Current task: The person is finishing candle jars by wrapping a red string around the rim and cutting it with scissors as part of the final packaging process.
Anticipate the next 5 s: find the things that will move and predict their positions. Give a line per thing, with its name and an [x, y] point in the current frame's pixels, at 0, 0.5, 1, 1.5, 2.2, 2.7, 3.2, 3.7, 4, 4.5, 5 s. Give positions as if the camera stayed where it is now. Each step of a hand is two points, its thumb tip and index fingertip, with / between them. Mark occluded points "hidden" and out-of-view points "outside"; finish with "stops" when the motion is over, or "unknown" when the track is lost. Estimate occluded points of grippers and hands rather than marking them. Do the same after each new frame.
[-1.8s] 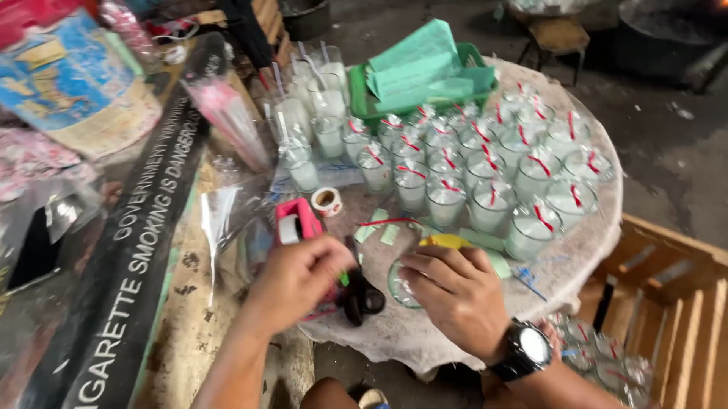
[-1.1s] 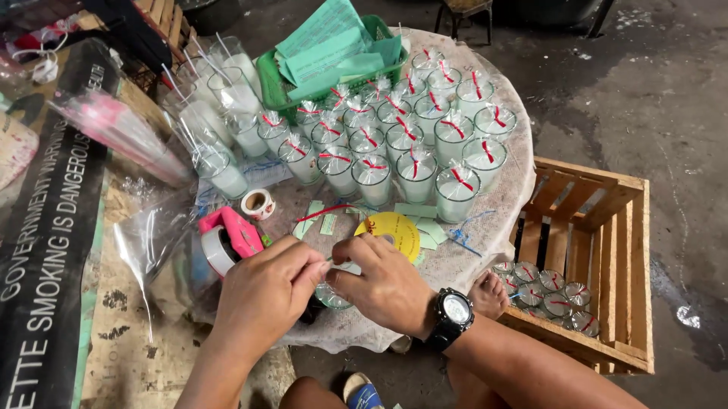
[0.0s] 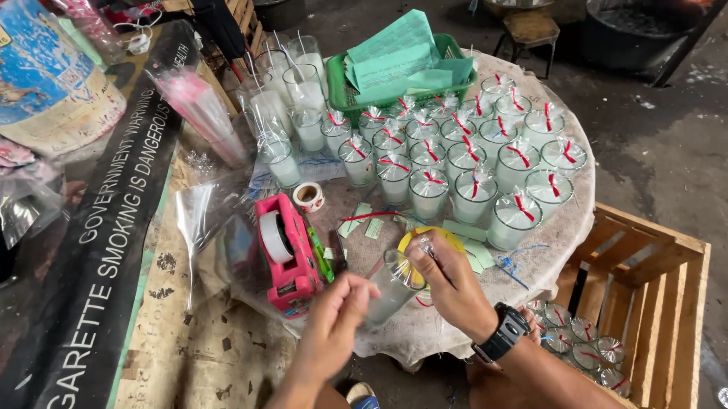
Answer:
plastic-wrapped glass candle jar: [392, 286] [396, 356] [385, 257] [382, 263] [412, 266] [396, 290] [394, 285] [388, 291] stops
left hand: [367, 291]/[378, 303] [365, 256]/[373, 263] [384, 292]/[402, 311] [417, 300]/[419, 304] [394, 293]/[399, 295] [347, 261]/[353, 274] [352, 283]/[362, 291] [352, 291]/[353, 300] [378, 308]/[382, 317] [291, 273]/[274, 245] [315, 309]/[314, 310]
right hand: [415, 249]/[407, 258] [412, 297]/[405, 308] [420, 235]/[424, 252] [419, 243]/[429, 261] [418, 255]/[421, 266] [400, 270]/[400, 268] [389, 271]/[386, 267] [384, 277]/[387, 276] [397, 269]/[385, 263] [386, 283]/[382, 283] [385, 283]/[380, 281]

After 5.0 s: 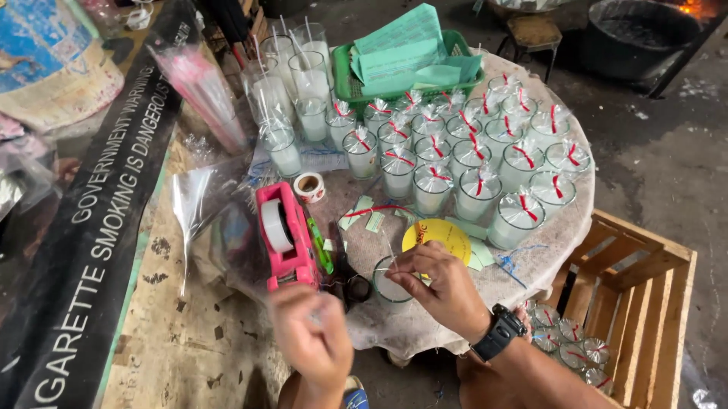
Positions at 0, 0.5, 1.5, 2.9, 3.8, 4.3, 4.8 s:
left hand: [325, 300]/[323, 301] [375, 277]/[372, 282] [392, 265]/[387, 268] [374, 265]/[353, 272] [373, 264]/[368, 271] [387, 264]/[374, 271] [390, 257]/[379, 267]
right hand: [392, 277]/[387, 275] [392, 275]/[389, 273] [406, 267]/[401, 267] [458, 327]/[452, 326] [400, 285]/[386, 290] [391, 291]/[403, 285] [418, 275]/[407, 270]

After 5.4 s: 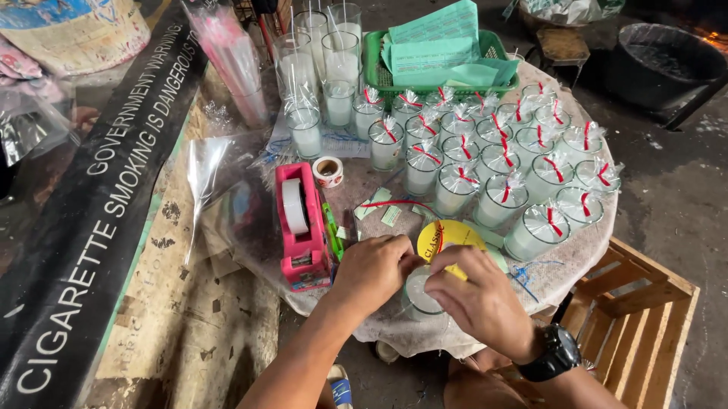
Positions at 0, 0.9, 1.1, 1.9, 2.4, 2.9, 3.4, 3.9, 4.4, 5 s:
plastic-wrapped glass candle jar: [423, 293] [437, 299] [438, 297] [444, 283] [446, 310] [451, 311] [439, 298] stops
black-handled scissors: [357, 233] [357, 233] [357, 233] [357, 233] [357, 233] [357, 233] [357, 233] [357, 233] [367, 255] [371, 292]
left hand: [422, 259]/[405, 261] [441, 263]/[440, 265] [438, 259]/[431, 266] [441, 309]/[452, 308] [440, 275]/[432, 265] [441, 283]/[438, 295] [429, 291]/[411, 292] [429, 280]/[408, 283] [374, 268]/[374, 264] [355, 325]/[349, 282]
right hand: [431, 291]/[431, 289] [444, 297]/[439, 289] [445, 298]/[442, 298] [443, 277]/[444, 281] [454, 289]/[450, 288] [454, 294]/[452, 289] [475, 306]/[472, 306] [483, 334]/[475, 345] [470, 307]/[467, 307] [461, 276]/[466, 272]

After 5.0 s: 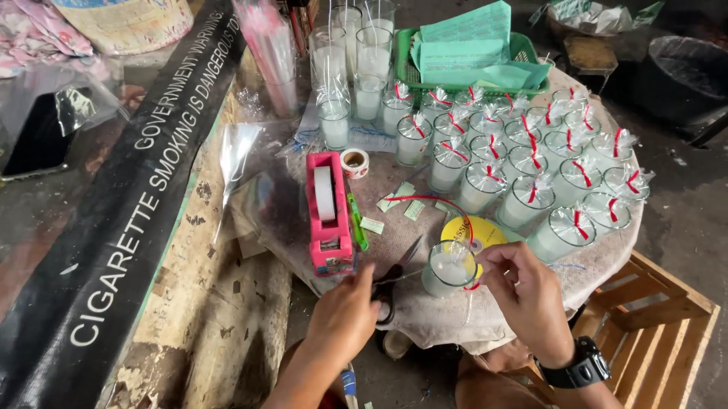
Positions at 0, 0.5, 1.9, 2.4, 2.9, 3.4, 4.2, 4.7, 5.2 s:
plastic-wrapped glass candle jar: [449, 268] [445, 250] [452, 265] [447, 261] [454, 260] [427, 259] stops
black-handled scissors: [390, 278] [383, 330] [410, 318] [393, 258] [415, 228] stops
red ribbon: [427, 198] [427, 198] [427, 198] [427, 198] [420, 195] [408, 168] [470, 249] [436, 226] [431, 231]
left hand: [373, 309]/[369, 267] [398, 354]/[399, 344] [421, 364]/[401, 344] [381, 281]/[379, 265] [461, 302]/[451, 233] [404, 285]/[384, 248] [448, 261]/[444, 265] [415, 229]/[417, 232] [416, 239]/[422, 231]
right hand: [484, 267]/[489, 263] [435, 274]/[430, 275] [519, 324]/[524, 282] [448, 283]/[445, 253] [445, 204]/[432, 196] [420, 169]/[422, 175] [471, 249]/[470, 253] [460, 249]/[449, 213] [431, 241]/[425, 211]

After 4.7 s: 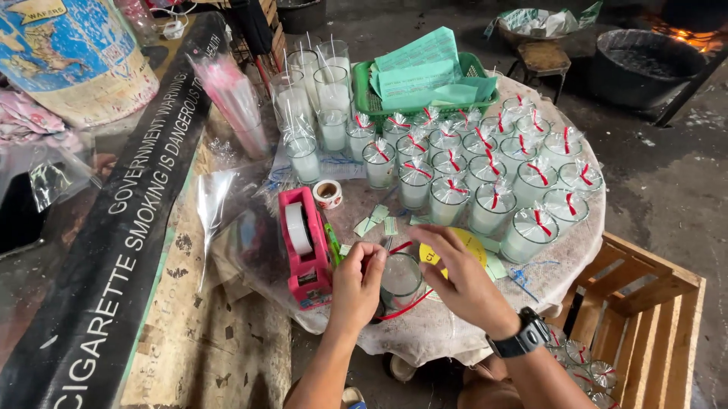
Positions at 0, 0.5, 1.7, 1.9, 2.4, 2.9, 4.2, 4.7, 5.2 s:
red ribbon: [399, 248] [395, 253] [411, 289] [399, 280] [388, 274] [402, 274] [391, 297] [393, 287] [393, 290]
left hand: [382, 254]/[386, 256] [383, 263]/[388, 255] [406, 288]/[399, 292] [398, 292]/[396, 293] [381, 267]/[385, 270] [391, 266]/[388, 270] [383, 317]/[375, 329] [393, 311]/[387, 318] [390, 308]/[381, 316]
right hand: [424, 267]/[408, 234] [399, 262]/[388, 235] [424, 273]/[407, 255] [408, 273]/[390, 269] [400, 273]/[397, 271] [414, 266]/[411, 263] [405, 269]/[404, 271] [407, 270]/[398, 270] [403, 274]/[390, 277]

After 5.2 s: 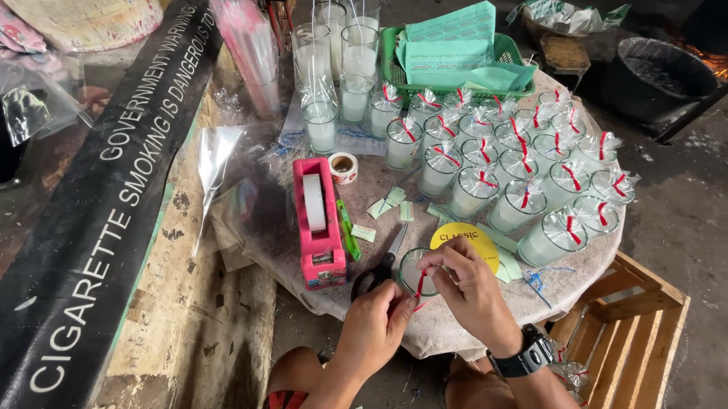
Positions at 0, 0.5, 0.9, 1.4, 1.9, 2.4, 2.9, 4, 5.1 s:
black-handled scissors: [382, 268] [382, 268] [382, 268] [382, 268] [382, 268] [388, 276] [394, 347] [417, 315] [411, 260]
red ribbon: [421, 283] [421, 280] [419, 281] [423, 288] [426, 296] [425, 281] [430, 274] [431, 283] [442, 282]
left hand: [415, 301]/[403, 308] [419, 303]/[405, 312] [421, 304]/[404, 314] [427, 311]/[410, 326] [427, 324]/[420, 325] [366, 301]/[372, 269] [404, 397]/[409, 353] [433, 349]/[420, 326] [372, 274]/[375, 260]
right hand: [435, 268]/[420, 269] [439, 268]/[429, 264] [427, 266]/[426, 264] [419, 257]/[424, 264] [425, 260]/[427, 260] [423, 300]/[445, 239] [449, 284]/[449, 282] [461, 300]/[462, 300] [441, 251]/[442, 257]

